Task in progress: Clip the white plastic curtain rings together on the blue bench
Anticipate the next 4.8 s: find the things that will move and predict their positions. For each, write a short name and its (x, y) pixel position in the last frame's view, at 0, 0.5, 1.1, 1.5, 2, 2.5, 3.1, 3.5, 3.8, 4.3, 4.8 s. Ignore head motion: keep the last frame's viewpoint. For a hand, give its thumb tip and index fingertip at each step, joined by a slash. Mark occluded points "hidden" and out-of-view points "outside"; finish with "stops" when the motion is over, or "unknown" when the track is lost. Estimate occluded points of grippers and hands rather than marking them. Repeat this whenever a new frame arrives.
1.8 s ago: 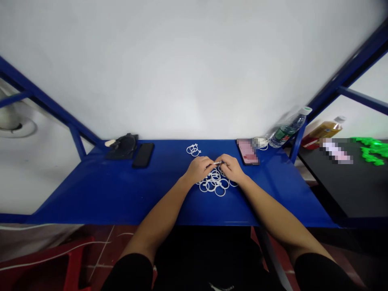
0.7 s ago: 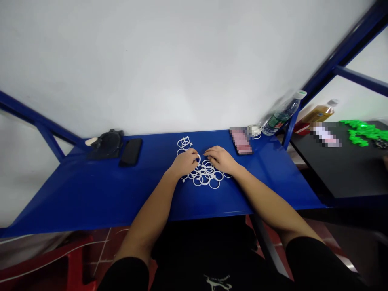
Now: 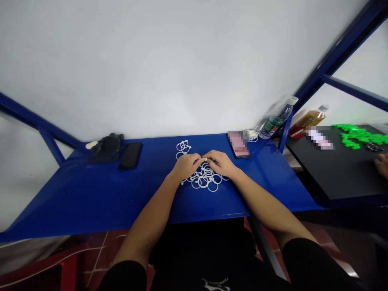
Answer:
white plastic curtain ring: (204, 160) (206, 162) (194, 150) stops
white plastic curtain ring: hidden hidden (185, 164) (186, 164) (200, 159) (202, 158) (207, 159) (190, 150) hidden hidden hidden
white plastic curtain ring: hidden hidden hidden hidden hidden hidden hidden hidden hidden (200, 167) (200, 157)
left hand: (203, 159)/(200, 162) (206, 161)/(203, 164) (185, 155)/(180, 157) (189, 162)/(186, 160) (197, 155)/(197, 155) (200, 157)/(201, 158) (203, 158)/(203, 159) (191, 151)/(191, 151) (192, 156)/(191, 152) (195, 165)/(198, 165) (196, 156)/(197, 156)
right hand: (209, 160)/(202, 159) (212, 159)/(207, 162) (212, 155)/(205, 153) (210, 156)/(204, 154) (205, 159)/(201, 152) (208, 158)/(201, 156) (212, 159)/(207, 162) (209, 155)/(204, 148) (209, 157)/(203, 154) (206, 163)/(201, 162) (203, 162)/(200, 160)

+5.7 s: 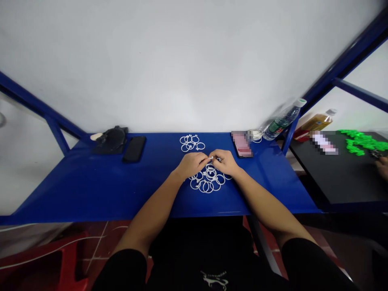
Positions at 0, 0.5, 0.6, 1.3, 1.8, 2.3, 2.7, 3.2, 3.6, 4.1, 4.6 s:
white plastic curtain ring: (210, 158) (191, 148) hidden hidden hidden hidden hidden hidden hidden hidden hidden
white plastic curtain ring: hidden hidden hidden (223, 158) (211, 156) (207, 155) (206, 159) (196, 151) hidden hidden hidden
white plastic curtain ring: hidden hidden hidden hidden hidden hidden (227, 159) (225, 158) (225, 158) (210, 157) (207, 161)
left hand: (209, 159)/(207, 162) (193, 149)/(194, 144) (192, 148)/(193, 142) (210, 166)/(211, 165) (209, 158)/(209, 158) (204, 156)/(207, 155) (203, 159)/(204, 160) (198, 151)/(201, 149) (195, 150)/(195, 145) (208, 158)/(209, 157) (204, 162)/(205, 162)
right hand: (213, 160)/(209, 160) (214, 157)/(209, 154) (217, 156)/(210, 152) (225, 156)/(217, 152) (212, 156)/(208, 155) (209, 156)/(207, 158) (206, 159)/(207, 163) (217, 151)/(214, 148) (224, 157)/(221, 158) (211, 160)/(211, 162) (208, 164)/(208, 165)

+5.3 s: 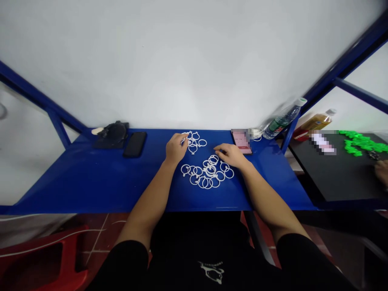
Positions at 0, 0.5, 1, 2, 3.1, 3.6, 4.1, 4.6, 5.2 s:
white plastic curtain ring: (213, 159) (214, 159) (214, 159) (214, 156) (211, 154) (211, 153) (194, 139) hidden hidden
left hand: (186, 140)/(189, 135) (197, 144)/(199, 142) (209, 161)/(210, 159) (209, 158)/(210, 160) (208, 153)/(209, 155) (207, 152)/(209, 154) (192, 142)/(191, 134) (208, 159)/(210, 156) (210, 160)/(211, 160)
right hand: (217, 152)/(213, 151) (215, 155)/(212, 156) (218, 157)/(212, 156) (214, 153)/(212, 153) (215, 157)/(211, 158) (217, 155)/(210, 156) (217, 156)/(211, 155) (215, 165)/(210, 158) (213, 159)/(213, 152)

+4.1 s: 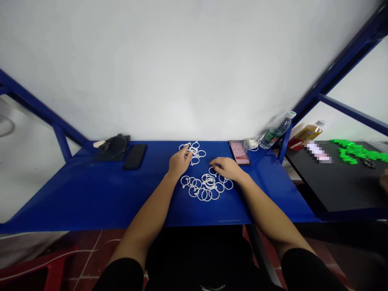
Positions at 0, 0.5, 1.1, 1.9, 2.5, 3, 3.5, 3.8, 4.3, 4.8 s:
white plastic curtain ring: (213, 171) (213, 170) (211, 169) (210, 166) (192, 155) hidden hidden hidden hidden hidden
white plastic curtain ring: hidden hidden hidden hidden (205, 175) (207, 173) (205, 167) (208, 165) (209, 167) (197, 154)
left hand: (191, 152)/(189, 145) (207, 170)/(208, 166) (209, 170)/(209, 170) (208, 166)/(208, 168) (193, 155)/(192, 149) (203, 171)/(208, 167) (202, 162)/(202, 165) (206, 166)/(204, 168) (207, 166)/(207, 169) (198, 156)/(196, 158)
right hand: (215, 166)/(210, 165) (214, 175)/(209, 168) (211, 169)/(211, 162) (214, 166)/(211, 169) (215, 172)/(204, 173) (211, 177)/(207, 178) (208, 169)/(208, 168) (212, 162)/(208, 163) (214, 165)/(206, 166) (211, 163)/(207, 154)

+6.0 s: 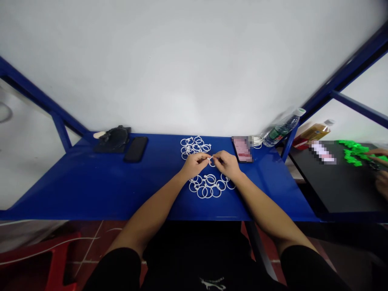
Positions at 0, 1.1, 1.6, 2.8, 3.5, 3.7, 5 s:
white plastic curtain ring: (212, 161) (204, 149) hidden hidden hidden hidden hidden
white plastic curtain ring: hidden (225, 175) (225, 176) (213, 165) (190, 150) hidden hidden
white plastic curtain ring: hidden hidden hidden hidden (210, 176) (211, 172) (208, 161)
left hand: (209, 160)/(212, 159) (198, 152)/(202, 149) (205, 168)/(204, 164) (214, 167)/(211, 170) (192, 149)/(194, 148) (196, 149)/(196, 149) (202, 160)/(209, 162)
right hand: (214, 158)/(212, 158) (208, 154)/(207, 151) (222, 172)/(219, 168) (216, 164)/(213, 166) (209, 174)/(206, 175) (210, 169)/(209, 170) (211, 163)/(211, 164)

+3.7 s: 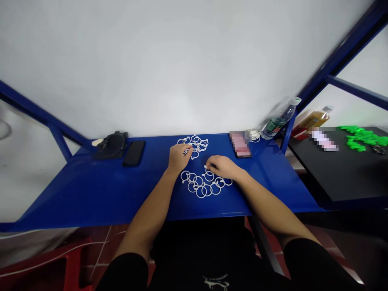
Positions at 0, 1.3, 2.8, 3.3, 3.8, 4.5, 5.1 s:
white plastic curtain ring: (209, 170) (205, 160) hidden hidden hidden hidden hidden
white plastic curtain ring: (209, 177) (209, 177) (207, 158) (206, 158) (210, 158) (207, 151) (207, 151)
white plastic curtain ring: hidden hidden hidden hidden hidden (189, 175) (203, 160)
left hand: (192, 148)/(193, 148) (200, 158)/(206, 161) (208, 162)/(208, 157) (205, 157)/(206, 157) (208, 161)/(209, 161) (191, 172)/(188, 173) (201, 158)/(203, 158)
right hand: (208, 167)/(207, 168) (208, 161)/(208, 162) (208, 157)/(206, 152) (210, 156)/(204, 154) (215, 156)/(209, 157) (212, 154)/(208, 149) (206, 163)/(204, 163)

